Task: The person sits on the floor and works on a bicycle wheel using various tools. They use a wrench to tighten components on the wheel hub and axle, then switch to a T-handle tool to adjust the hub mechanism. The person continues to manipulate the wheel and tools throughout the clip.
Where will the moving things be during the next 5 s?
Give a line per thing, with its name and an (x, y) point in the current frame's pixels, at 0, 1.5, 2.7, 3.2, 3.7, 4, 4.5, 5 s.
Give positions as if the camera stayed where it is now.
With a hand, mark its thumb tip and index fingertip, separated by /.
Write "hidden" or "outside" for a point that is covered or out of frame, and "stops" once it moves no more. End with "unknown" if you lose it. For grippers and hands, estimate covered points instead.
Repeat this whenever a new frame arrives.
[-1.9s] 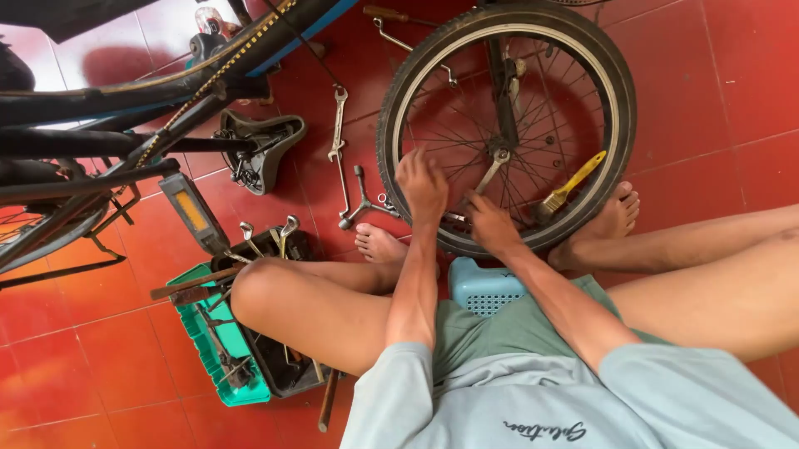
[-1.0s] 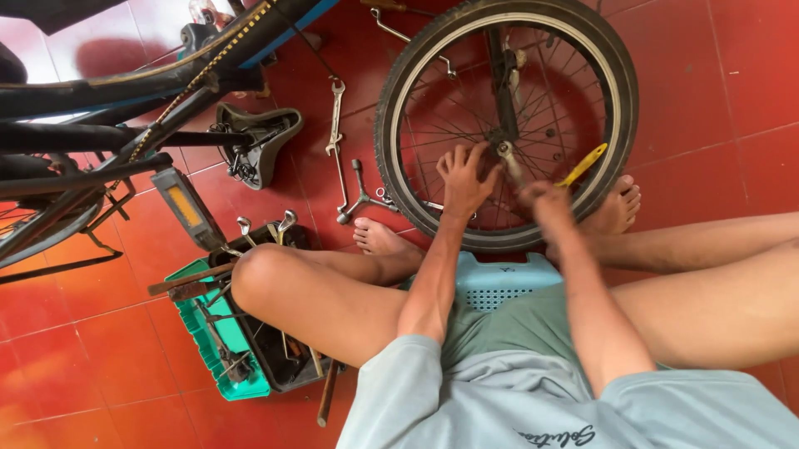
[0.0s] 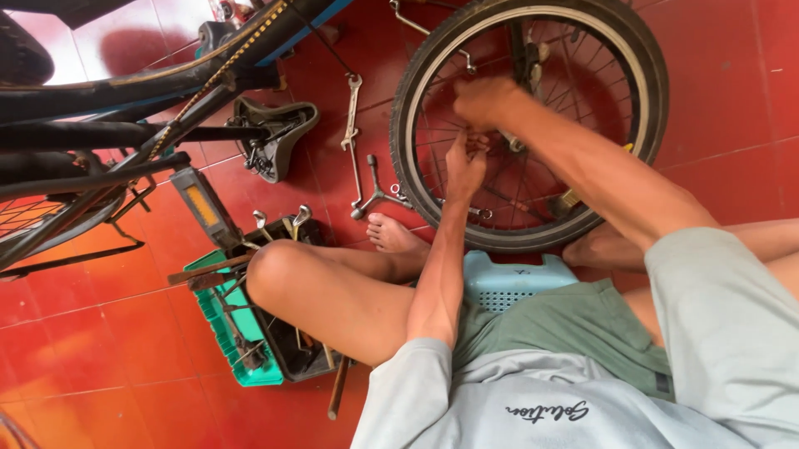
silver combination wrench: (503, 133) (570, 122) (542, 165) (540, 165) (521, 169) (541, 150) (517, 152) (492, 153)
left hand: (477, 151)/(482, 131) (512, 151)/(506, 143) (499, 157)/(506, 137) (502, 159)/(506, 138) (502, 161)/(512, 137) (495, 158)/(508, 134) (472, 142)/(482, 134) (416, 132)/(414, 122)
right hand: (479, 129)/(478, 112) (612, 93)/(610, 89) (578, 183)/(578, 178) (574, 185)/(573, 180) (539, 189)/(540, 185) (579, 150)/(573, 149) (476, 141)/(459, 118) (434, 165)/(438, 168)

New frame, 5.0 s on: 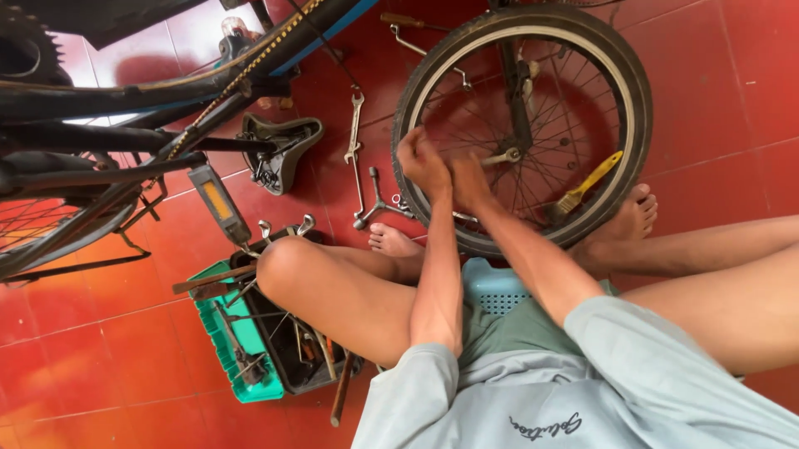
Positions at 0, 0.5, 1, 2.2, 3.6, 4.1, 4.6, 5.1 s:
silver combination wrench: (494, 160) (533, 172) (531, 165) (534, 128) (524, 176) (519, 125) (532, 118) (413, 173)
left hand: (422, 140)/(419, 130) (503, 165)/(510, 147) (522, 159)/(516, 150) (488, 154)/(495, 138) (493, 148)/(496, 144) (503, 153)/(507, 139) (522, 143)/(526, 140) (395, 167)/(399, 168)
right hand: (440, 173)/(443, 176) (532, 222)/(541, 217) (541, 194)/(539, 189) (535, 101)/(544, 89) (518, 207)/(526, 195) (523, 106)/(522, 111) (531, 88)/(521, 88) (431, 180)/(426, 174)

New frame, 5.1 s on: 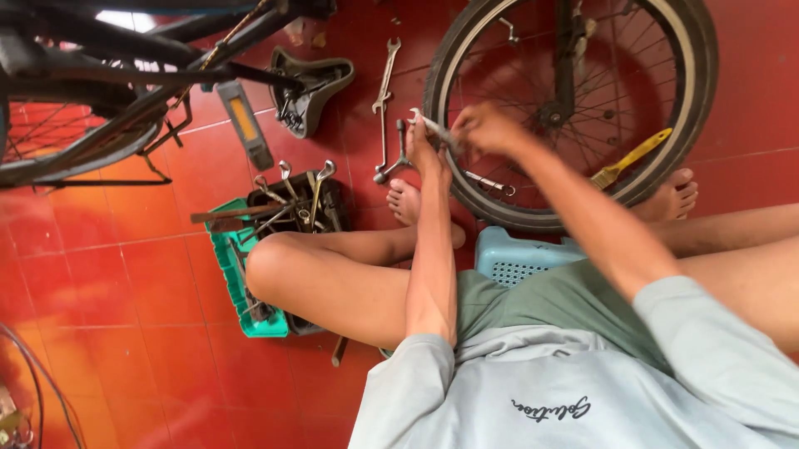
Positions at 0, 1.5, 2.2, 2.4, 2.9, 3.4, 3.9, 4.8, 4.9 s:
silver combination wrench: (437, 130) (405, 159) (419, 168) stops
left hand: (419, 120)/(423, 123) (411, 164)/(387, 152) (548, 90)/(548, 74) (617, 89)/(618, 73) (646, 93)/(648, 82) (613, 108)/(621, 98) (601, 120)/(610, 114) (587, 121)/(596, 115) (586, 120)/(595, 114)
right hand: (456, 137)/(451, 131) (446, 170)/(441, 167) (584, 99)/(577, 88) (664, 90)/(658, 76) (625, 140)/(626, 144) (615, 145)/(612, 151) (620, 138)/(614, 142) (614, 139)/(612, 144) (614, 138)/(619, 144)

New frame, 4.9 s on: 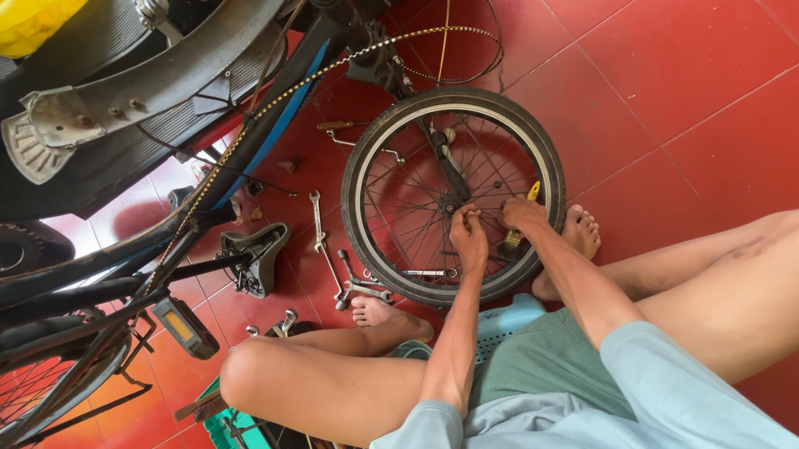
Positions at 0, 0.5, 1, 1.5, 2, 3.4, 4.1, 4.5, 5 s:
left hand: (468, 214)/(474, 207) (470, 215)/(474, 206) (478, 214)/(480, 205) (486, 206)/(490, 199) (469, 201)/(477, 197) (379, 268)/(378, 261) (344, 286)/(347, 278) (348, 294)/(353, 286) (335, 294)/(346, 286)
right hand: (507, 211)/(516, 212) (505, 216)/(512, 208) (508, 221)/(509, 205) (511, 229)/(504, 205) (493, 241)/(477, 216) (379, 265)/(380, 263) (352, 290)/(352, 287) (351, 288)/(355, 283) (354, 278)/(358, 272)

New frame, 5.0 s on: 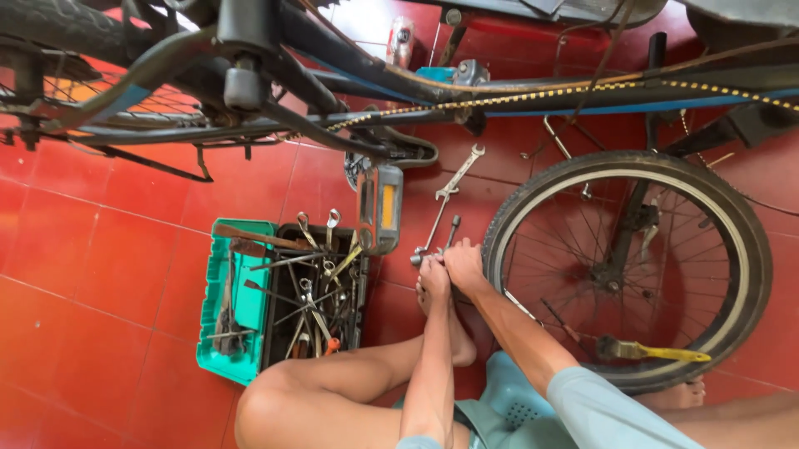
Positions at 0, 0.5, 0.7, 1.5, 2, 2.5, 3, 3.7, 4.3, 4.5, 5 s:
Y-shaped socket wrench: (446, 251) (445, 233) (445, 213) (560, 221) (699, 268) (766, 296) (765, 290) (746, 312) (748, 344) (747, 332) (717, 320)
left hand: (431, 261)/(444, 262) (425, 257)/(436, 253) (429, 261)/(443, 258) (536, 233)/(530, 226) (631, 267)/(635, 260) (686, 297)/(679, 292) (717, 305)/(715, 294) (656, 298)/(651, 289) (629, 300)/(633, 293) stops
right hand: (447, 257)/(454, 255) (448, 256)/(450, 233) (453, 252)/(455, 223) (567, 246)/(576, 243) (699, 295)/(707, 296) (768, 321)/(783, 299) (775, 302)/(787, 290) (758, 310)/(750, 336) (751, 328)/(727, 339) (737, 348)/(738, 319) (718, 332)/(721, 348)

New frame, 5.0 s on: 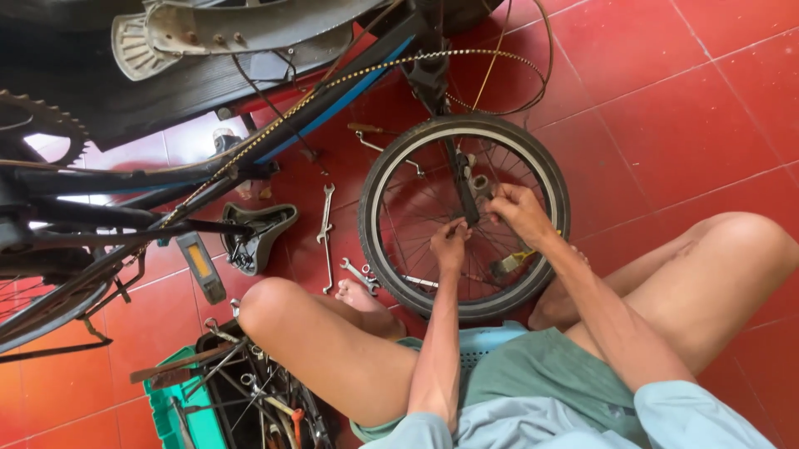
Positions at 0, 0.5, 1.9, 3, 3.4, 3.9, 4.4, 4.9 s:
left hand: (463, 224)/(464, 220) (464, 225)/(467, 218) (462, 223)/(457, 219) (469, 223)/(465, 218) (469, 224)/(464, 219) (473, 223)/(465, 224) (477, 231)/(475, 219) (479, 229)/(461, 220)
right hand: (485, 204)/(495, 213) (489, 186)/(501, 198) (490, 192)/(503, 204) (484, 200)/(495, 210) stops

